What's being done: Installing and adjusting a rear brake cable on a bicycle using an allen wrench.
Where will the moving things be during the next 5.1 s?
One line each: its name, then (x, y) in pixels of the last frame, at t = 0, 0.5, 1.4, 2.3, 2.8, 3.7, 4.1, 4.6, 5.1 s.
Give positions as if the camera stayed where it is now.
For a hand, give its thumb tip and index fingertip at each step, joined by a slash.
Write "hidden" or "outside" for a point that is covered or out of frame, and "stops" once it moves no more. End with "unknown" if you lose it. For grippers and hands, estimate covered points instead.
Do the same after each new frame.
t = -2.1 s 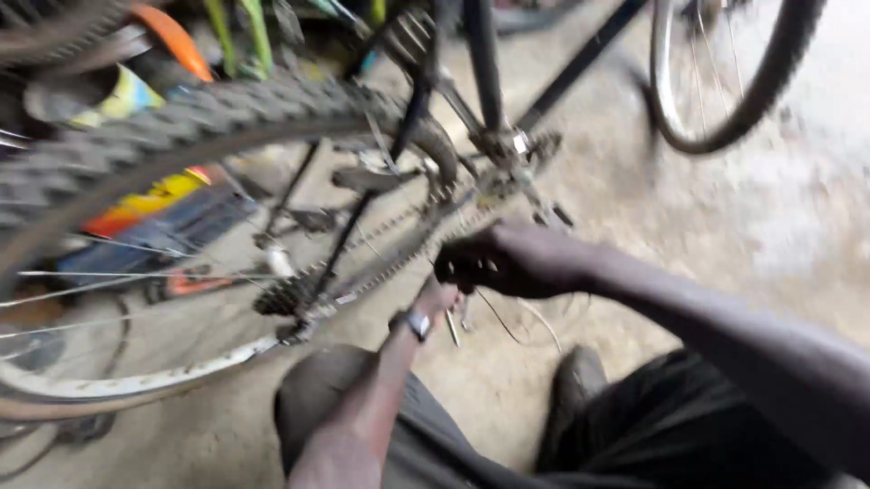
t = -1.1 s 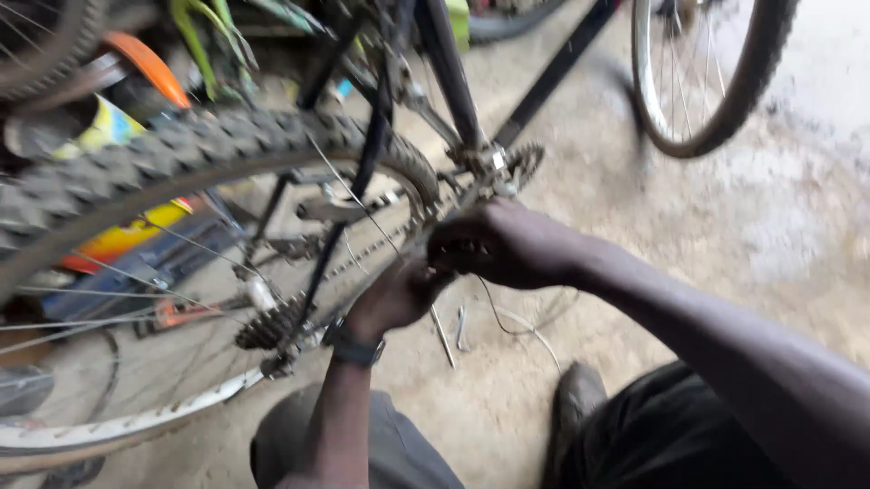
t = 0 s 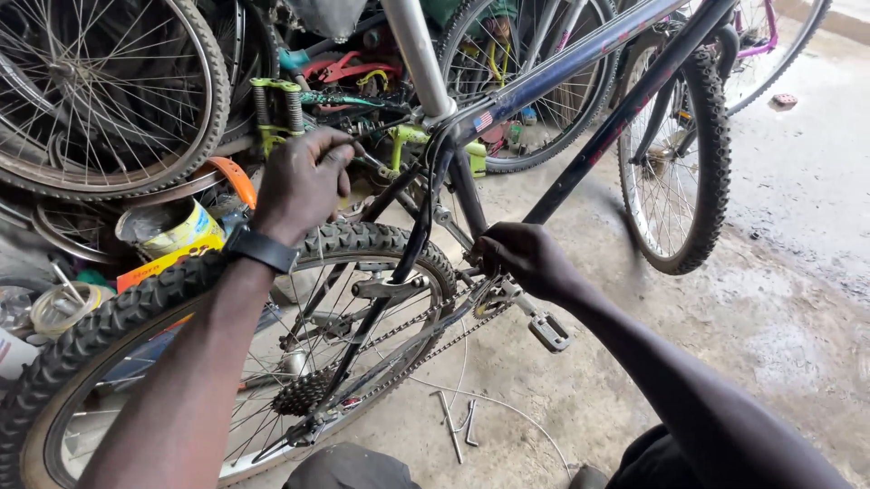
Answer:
thin steel brake cable: (469, 278) (325, 260) (395, 159) (360, 221) (354, 227) (343, 244) (334, 296) (357, 357) (333, 378)
short black cable housing: (381, 133) (388, 147) (321, 207) (242, 317) (257, 347) (254, 429) (337, 421) (379, 403) (306, 352)
left hand: (343, 152)/(356, 151) (355, 174)/(363, 173) (285, 247)/(301, 252) (196, 375)/(216, 357) (220, 411)/(242, 385) outside/(251, 482) (339, 487)/(354, 469) (395, 435)/(412, 429) (303, 356)/(326, 336)
right hand: (475, 243)/(473, 259) (498, 74)/(489, 74) (494, 85)/(495, 88) (502, 98)/(501, 104) (498, 96)/(492, 100) (363, 184)/(368, 197) (356, 231)/(333, 236) (343, 365)/(323, 345) (354, 397)/(342, 404)

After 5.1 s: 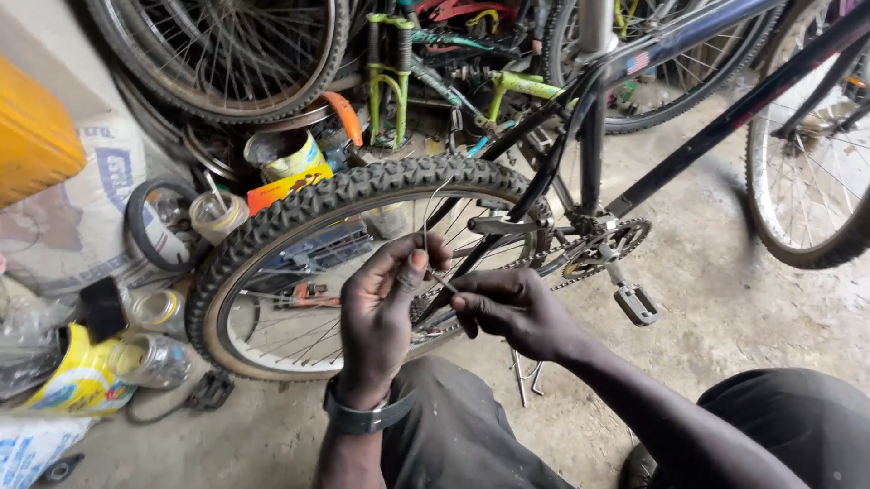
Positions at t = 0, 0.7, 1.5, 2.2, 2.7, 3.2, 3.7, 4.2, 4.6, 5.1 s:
thin steel brake cable: (442, 281) (499, 330) (654, 121) (679, 78) (676, 62) outside (654, 11) (675, 2) (704, 7) (681, 6)
short black cable housing: (424, 251) (272, 166) hidden hidden hidden hidden hidden hidden hidden hidden
left hand: (423, 253)/(443, 241) (284, 184)/(302, 189) (423, 88)/(401, 33) (566, 30)/(576, 32) (610, 36)/(618, 22) (621, 21)/(636, 16) (605, 16)/(618, 17) (604, 19)/(617, 17) (607, 37)/(617, 30) (603, 29)/(605, 27)
right hand: (456, 304)/(443, 308) (508, 321)/(511, 338) (681, 115)/(668, 110) (706, 86)/(696, 79) (699, 72)/(686, 66) outside outside outside outside (738, 6)/outside

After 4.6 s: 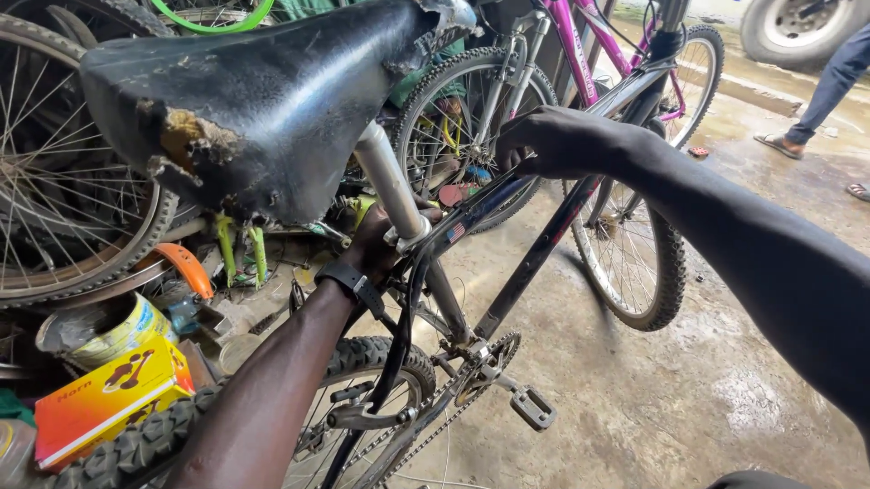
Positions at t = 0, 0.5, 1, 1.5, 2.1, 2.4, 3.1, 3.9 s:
dark blue mountain bicycle: (444, 295) (444, 295) (444, 295) (444, 295) (482, 247) (471, 240) (460, 299) (501, 217)
thin steel brake cable: (489, 183) (472, 182) (465, 174) (467, 150) (476, 157) (483, 136) (496, 91) (514, 31)
left hand: (423, 213)/(429, 203) (416, 210)/(418, 204) (404, 197)/(417, 195) (345, 217)/(341, 216) (474, 205)/(469, 199) (460, 202)/(460, 191) (474, 154)/(473, 148) (495, 175)/(492, 166)
right hand: (518, 171)/(502, 160) (514, 174)/(498, 159) (493, 164)/(495, 158) (490, 159)/(496, 150) (543, 80)/(554, 79) (523, 78)/(542, 85) (540, 143)/(537, 134) (537, 38)/outside

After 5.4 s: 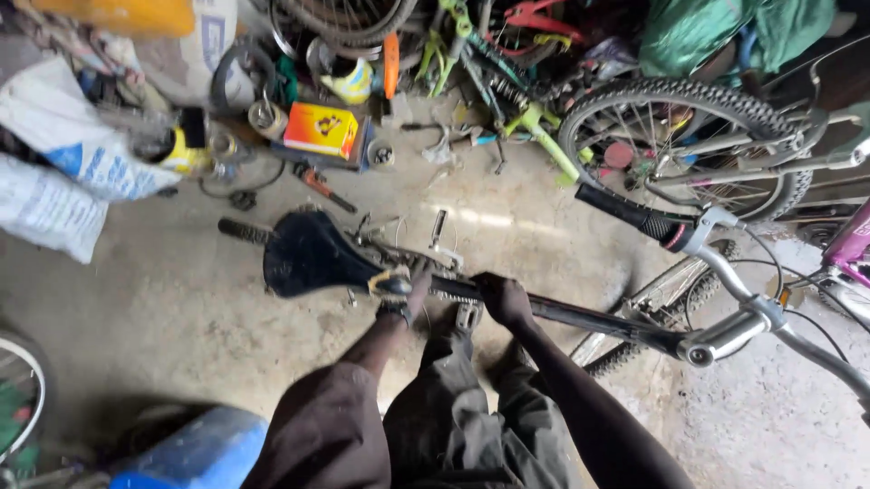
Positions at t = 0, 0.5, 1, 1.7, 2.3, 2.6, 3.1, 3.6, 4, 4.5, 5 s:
dark blue mountain bicycle: (469, 292) (478, 310) (479, 317) (498, 295) (498, 295) (498, 295) (498, 295) (498, 295) (498, 295) (498, 295) (559, 319)
thin steel brake cable: hidden (435, 341) (424, 345) (482, 345) (551, 345) (566, 354) (581, 352) (599, 342) (602, 349) (741, 294) outside
short black cable housing: hidden hidden hidden hidden hidden hidden (467, 351) (463, 337) (439, 351) hidden hidden
left hand: (405, 280)/(405, 268) (412, 292)/(415, 281) (428, 299)/(423, 285) (551, 418)/(557, 407) (486, 349)/(501, 356) (499, 364)/(511, 361) (493, 363)/(503, 350) (465, 353)/(481, 357) (480, 323)/(496, 330) (534, 318)/(534, 322) outside
right hand: (480, 291)/(474, 285) (492, 320)/(486, 312) (628, 313)/(621, 306) (529, 426)/(515, 414) (586, 391)/(578, 364) (635, 340)/(625, 342) (629, 334)/(620, 334) (621, 348)/(611, 349) (820, 276)/(821, 258) (822, 254)/(813, 252) outside

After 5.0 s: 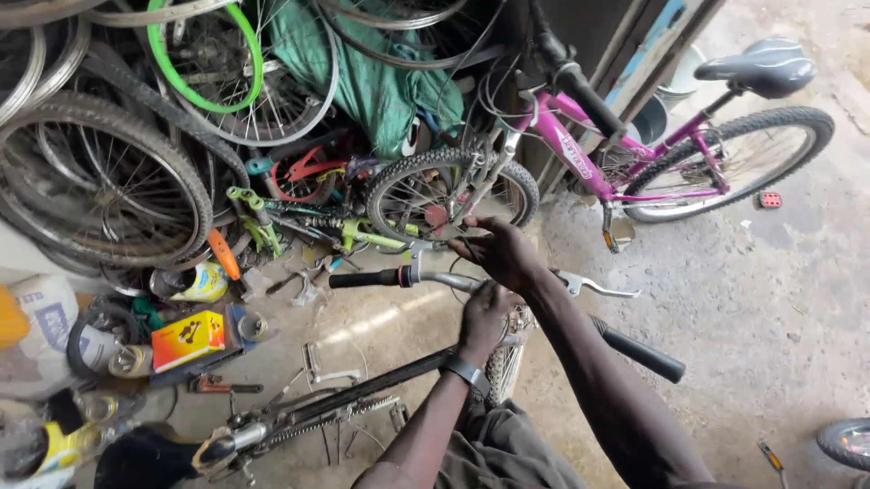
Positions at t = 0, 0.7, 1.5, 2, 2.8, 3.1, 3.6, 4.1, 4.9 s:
dark blue mountain bicycle: (381, 383) (369, 388) (369, 388) (369, 388) (363, 364) (367, 357) (382, 358) stops
thin steel brake cable: (449, 244) (485, 244) (514, 382) (452, 297) (399, 226) (410, 233) (425, 235) (410, 234) (397, 242)
left hand: (504, 289)/(507, 297) (456, 279)/(486, 296) (474, 450)/(487, 470) outside (370, 256)/(359, 232) (386, 255)/(372, 229) (387, 260)/(374, 236) (362, 249)/(370, 235) (366, 253)/(371, 254)
right hand: (479, 220)/(467, 223) (506, 276)/(495, 284) outside (569, 480)/(536, 461) (413, 233)/(411, 219) (430, 234)/(428, 234) (462, 243)/(461, 241) (421, 236)/(421, 233) (402, 240)/(401, 240)

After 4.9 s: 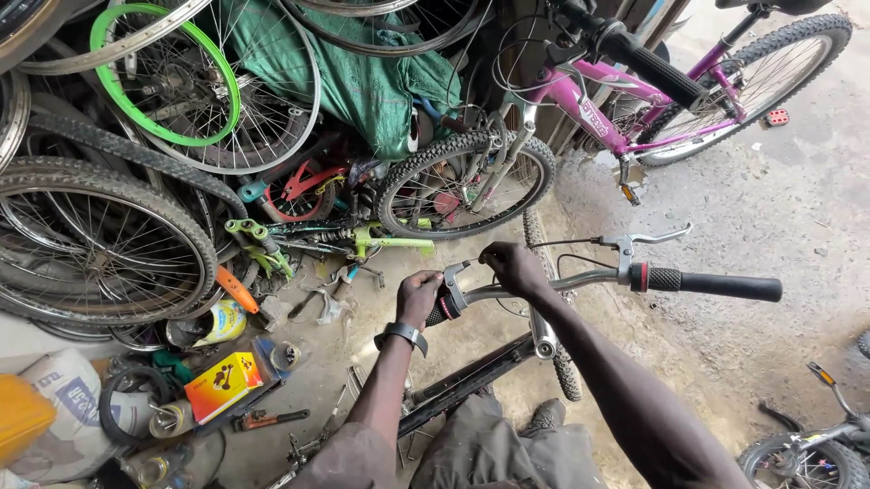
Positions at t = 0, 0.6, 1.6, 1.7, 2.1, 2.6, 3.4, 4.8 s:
dark blue mountain bicycle: (462, 382) (470, 377) (489, 369) (496, 375) (495, 369) (474, 375) (467, 384) (475, 370)
thin steel brake cable: (476, 261) (472, 267) (506, 242) (510, 247) (504, 251) (485, 252) (472, 264) (497, 252)
left hand: (441, 276)/(445, 275) (439, 285)/(443, 278) (474, 248)/(478, 240) (473, 252)/(477, 244) (463, 266)/(470, 256) (461, 261)/(464, 255) (453, 267)/(456, 269) (459, 255)/(462, 257)
right hand: (483, 259)/(479, 257) (475, 265)/(473, 265) (516, 246)/(514, 251) (512, 250)/(512, 253) (508, 255)/(509, 260) (487, 255)/(485, 254) (465, 259)/(472, 276) (506, 249)/(506, 253)

